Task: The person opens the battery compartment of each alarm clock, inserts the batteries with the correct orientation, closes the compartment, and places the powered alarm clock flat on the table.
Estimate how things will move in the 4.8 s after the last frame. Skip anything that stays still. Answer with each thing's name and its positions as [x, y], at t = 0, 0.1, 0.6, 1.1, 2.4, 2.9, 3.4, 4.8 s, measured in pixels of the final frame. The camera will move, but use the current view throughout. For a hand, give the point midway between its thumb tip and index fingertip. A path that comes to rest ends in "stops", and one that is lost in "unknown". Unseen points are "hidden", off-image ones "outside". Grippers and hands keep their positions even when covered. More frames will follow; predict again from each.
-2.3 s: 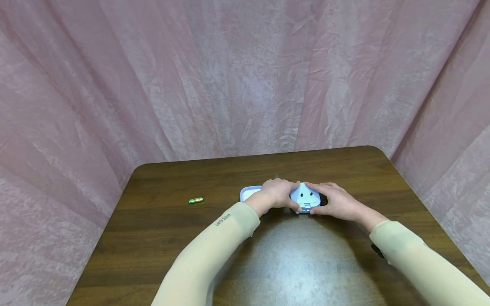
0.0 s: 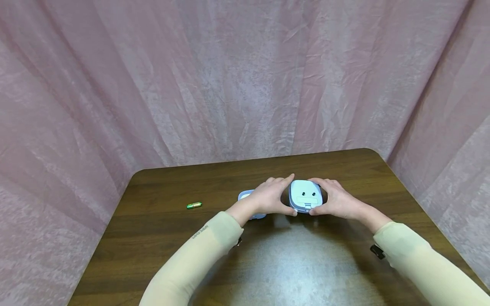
light blue square alarm clock: [305, 196] [306, 195] [305, 189] [305, 184] [302, 179] [300, 179] [300, 183] [303, 183]
left hand: [293, 192] [291, 192] [288, 188] [294, 186] [298, 182] [295, 181] [294, 186] [292, 184]
right hand: [305, 196] [305, 195] [306, 190] [307, 185] [304, 182] [308, 179] [303, 178] [302, 180]

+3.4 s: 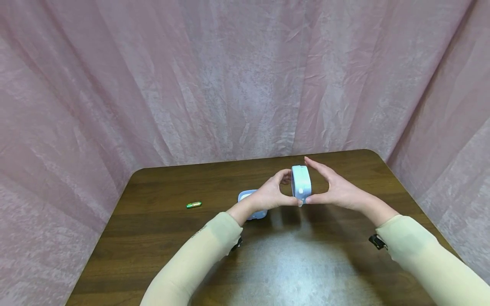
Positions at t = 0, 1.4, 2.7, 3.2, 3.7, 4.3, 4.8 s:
right hand: [303, 178] [302, 180] [306, 178] [305, 178] [305, 181] [304, 186] [305, 189]

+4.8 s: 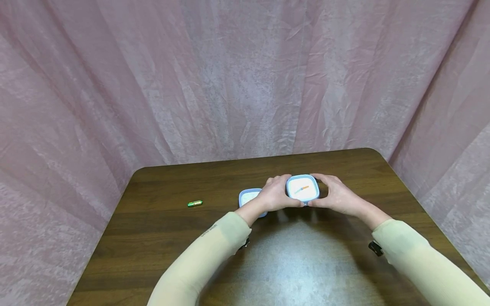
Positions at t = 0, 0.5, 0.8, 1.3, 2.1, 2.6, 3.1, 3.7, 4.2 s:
left hand: [294, 189] [296, 194] [296, 195] [296, 196] [296, 194] [296, 193] [295, 190] [271, 188] [241, 197]
right hand: [306, 188] [307, 193] [307, 194] [307, 195] [308, 195] [308, 194] [310, 193] [318, 190] [313, 194]

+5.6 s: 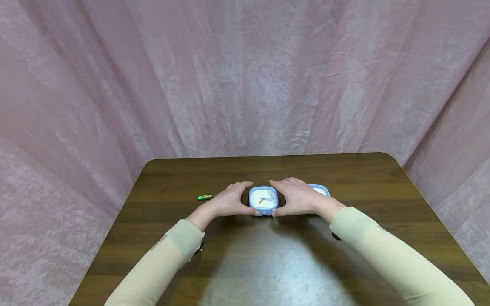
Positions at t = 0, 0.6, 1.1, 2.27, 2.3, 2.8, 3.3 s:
light blue square alarm clock: [263, 201] [263, 200] [262, 200] [262, 196] [262, 196] [263, 190] [261, 185]
left hand: [253, 197] [257, 198] [258, 201] [256, 197] [256, 197] [250, 189] [245, 185]
right hand: [268, 196] [265, 196] [265, 197] [262, 195] [262, 196] [262, 191] [262, 186]

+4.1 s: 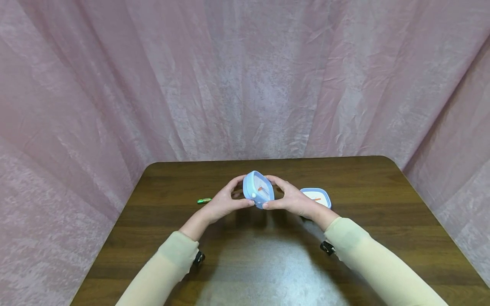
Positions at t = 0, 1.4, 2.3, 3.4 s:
right hand: [259, 191] [260, 190] [257, 193] [264, 180]

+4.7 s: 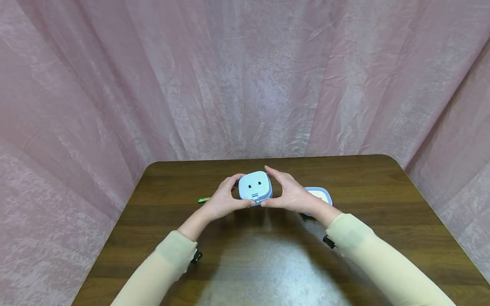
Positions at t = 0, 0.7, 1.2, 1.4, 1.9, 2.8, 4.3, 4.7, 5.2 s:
light blue square alarm clock: [255, 188] [250, 197] [250, 200] stops
left hand: [249, 189] [243, 196] [244, 200] stops
right hand: [261, 184] [254, 194] [253, 199] [253, 199] [254, 200] [254, 201] [253, 196] [251, 200] [248, 207]

